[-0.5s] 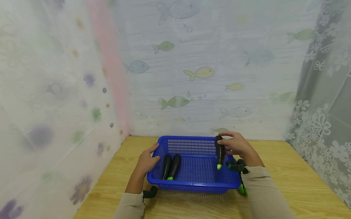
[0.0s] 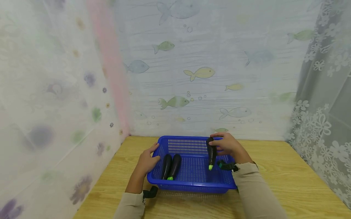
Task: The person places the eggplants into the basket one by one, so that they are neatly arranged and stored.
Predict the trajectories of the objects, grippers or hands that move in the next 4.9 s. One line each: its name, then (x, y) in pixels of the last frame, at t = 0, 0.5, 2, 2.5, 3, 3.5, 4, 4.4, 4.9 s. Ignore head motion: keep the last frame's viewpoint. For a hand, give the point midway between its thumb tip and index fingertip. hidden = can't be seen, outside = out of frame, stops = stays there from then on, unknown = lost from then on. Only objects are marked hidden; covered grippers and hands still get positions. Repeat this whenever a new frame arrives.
dark eggplant with pale green stem: (211, 153) (204, 156) (193, 167) (189, 168) (185, 167) stops
right hand: (208, 140) (201, 144) (192, 156) (188, 158) (186, 158) (186, 157) (187, 152) (188, 146) (194, 142)

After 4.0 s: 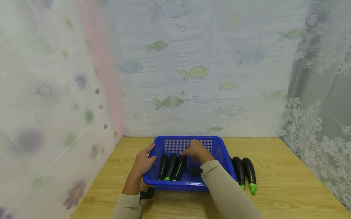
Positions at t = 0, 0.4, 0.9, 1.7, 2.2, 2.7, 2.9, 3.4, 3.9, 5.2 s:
dark eggplant with green stem: (250, 175) (250, 175) (250, 175) (250, 175) (250, 175) (250, 175) (250, 175) (250, 175) (250, 175) (251, 163)
right hand: (183, 152) (184, 146) (189, 141) (210, 141) (224, 143) (236, 145) (241, 149) (249, 157) (248, 165) (250, 156)

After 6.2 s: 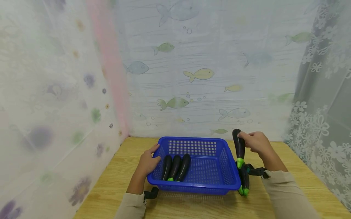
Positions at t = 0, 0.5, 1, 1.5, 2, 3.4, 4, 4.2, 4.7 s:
dark eggplant with green stem: (240, 148) (226, 148) (217, 151) (209, 156) (204, 160) (197, 167) (194, 167) stops
right hand: (238, 136) (225, 141) (216, 142) (209, 146) (204, 150) (200, 159) stops

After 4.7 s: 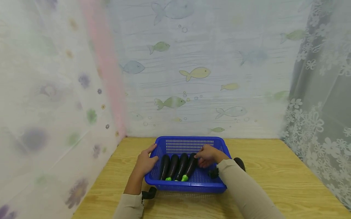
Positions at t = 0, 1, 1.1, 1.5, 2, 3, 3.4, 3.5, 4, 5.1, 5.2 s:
dark eggplant with green stem: (240, 165) (240, 165) (240, 165) (240, 165) (240, 165) (240, 165) (240, 165) (240, 165) (241, 173) (244, 166) (245, 164)
right hand: (195, 157) (201, 144) (203, 143) (213, 142) (226, 143) (241, 152) (241, 156) (241, 157) (239, 159) (242, 151) (242, 150)

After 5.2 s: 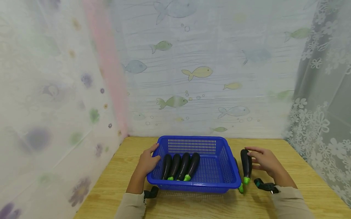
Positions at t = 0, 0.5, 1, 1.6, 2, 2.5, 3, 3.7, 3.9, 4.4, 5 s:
dark eggplant with green stem: (247, 166) (245, 159) (238, 154) (225, 151) (217, 153) (208, 158) (203, 162) (202, 167) stops
right hand: (245, 150) (242, 144) (235, 139) (221, 136) (213, 138) (205, 144) (202, 148) (202, 154) stops

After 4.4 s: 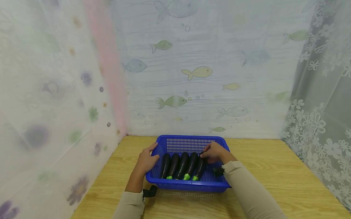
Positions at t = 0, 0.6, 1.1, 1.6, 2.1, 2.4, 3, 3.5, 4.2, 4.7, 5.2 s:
right hand: (201, 155) (202, 155) (202, 155) (202, 154) (202, 146) (205, 143) (219, 141) (228, 146) (231, 157) (231, 158) (235, 156)

